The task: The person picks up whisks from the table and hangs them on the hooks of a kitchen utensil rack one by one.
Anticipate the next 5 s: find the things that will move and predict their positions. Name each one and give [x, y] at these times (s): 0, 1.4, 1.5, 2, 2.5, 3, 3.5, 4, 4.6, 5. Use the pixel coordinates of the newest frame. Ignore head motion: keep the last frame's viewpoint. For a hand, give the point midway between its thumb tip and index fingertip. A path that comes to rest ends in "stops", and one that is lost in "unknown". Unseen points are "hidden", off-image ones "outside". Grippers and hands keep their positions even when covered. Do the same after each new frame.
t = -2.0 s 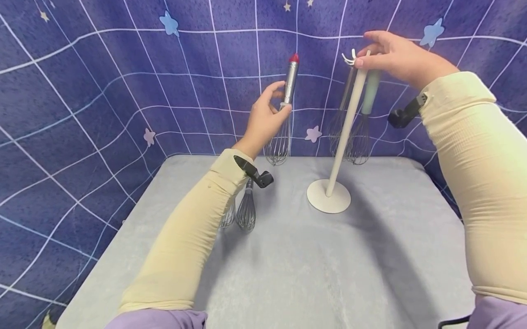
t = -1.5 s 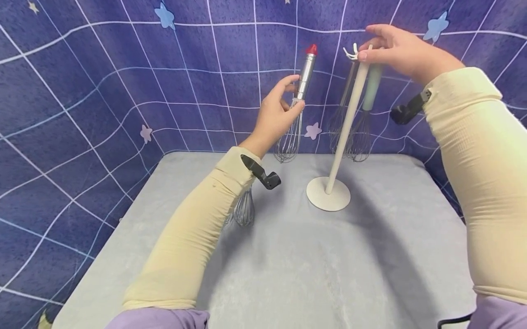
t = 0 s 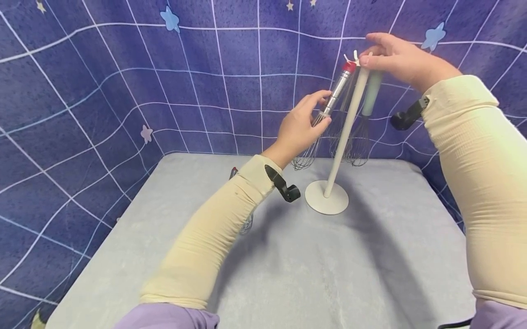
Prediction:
steel whisk with red tip: [324, 115] [338, 114] stops
left hand: [325, 105] [326, 139] [324, 140] [321, 142] [284, 137] [228, 140] [199, 158] [192, 164] [209, 172] [222, 173]

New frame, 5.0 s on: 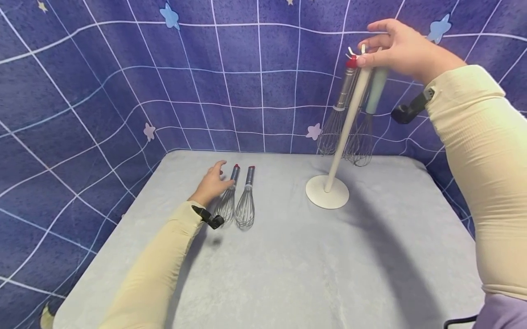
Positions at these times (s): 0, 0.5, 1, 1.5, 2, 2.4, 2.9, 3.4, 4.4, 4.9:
steel whisk with red tip: [229, 196] [229, 196] [231, 193] [232, 192] [230, 193] [227, 185] [238, 169] [254, 153] [280, 134] [298, 122]
left hand: [224, 170] [227, 173] [231, 178] [230, 178] [229, 177] [227, 168] [240, 149] [257, 130] [282, 110] [299, 100]

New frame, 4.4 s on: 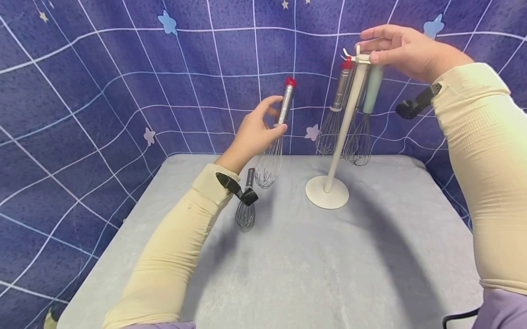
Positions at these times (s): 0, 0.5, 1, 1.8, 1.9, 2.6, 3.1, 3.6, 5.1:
steel whisk with red tip: [276, 134] [293, 122] [315, 115] [331, 116] [332, 115] [335, 119] [337, 114] stops
left hand: [279, 112] [296, 101] [317, 94] [332, 95] [334, 95] [334, 103] [323, 132] [302, 153] [205, 169]

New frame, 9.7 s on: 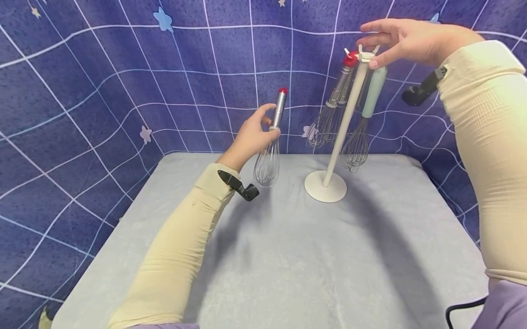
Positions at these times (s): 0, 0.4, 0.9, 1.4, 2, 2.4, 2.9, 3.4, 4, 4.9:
steel whisk with red tip: [272, 139] [285, 126] [305, 112] [324, 110] [331, 112] [332, 113] [331, 116] [338, 115] [341, 113] [344, 114]
left hand: [272, 117] [287, 105] [309, 93] [326, 91] [335, 93] [337, 93] [336, 96] [332, 107] [328, 116] [327, 123]

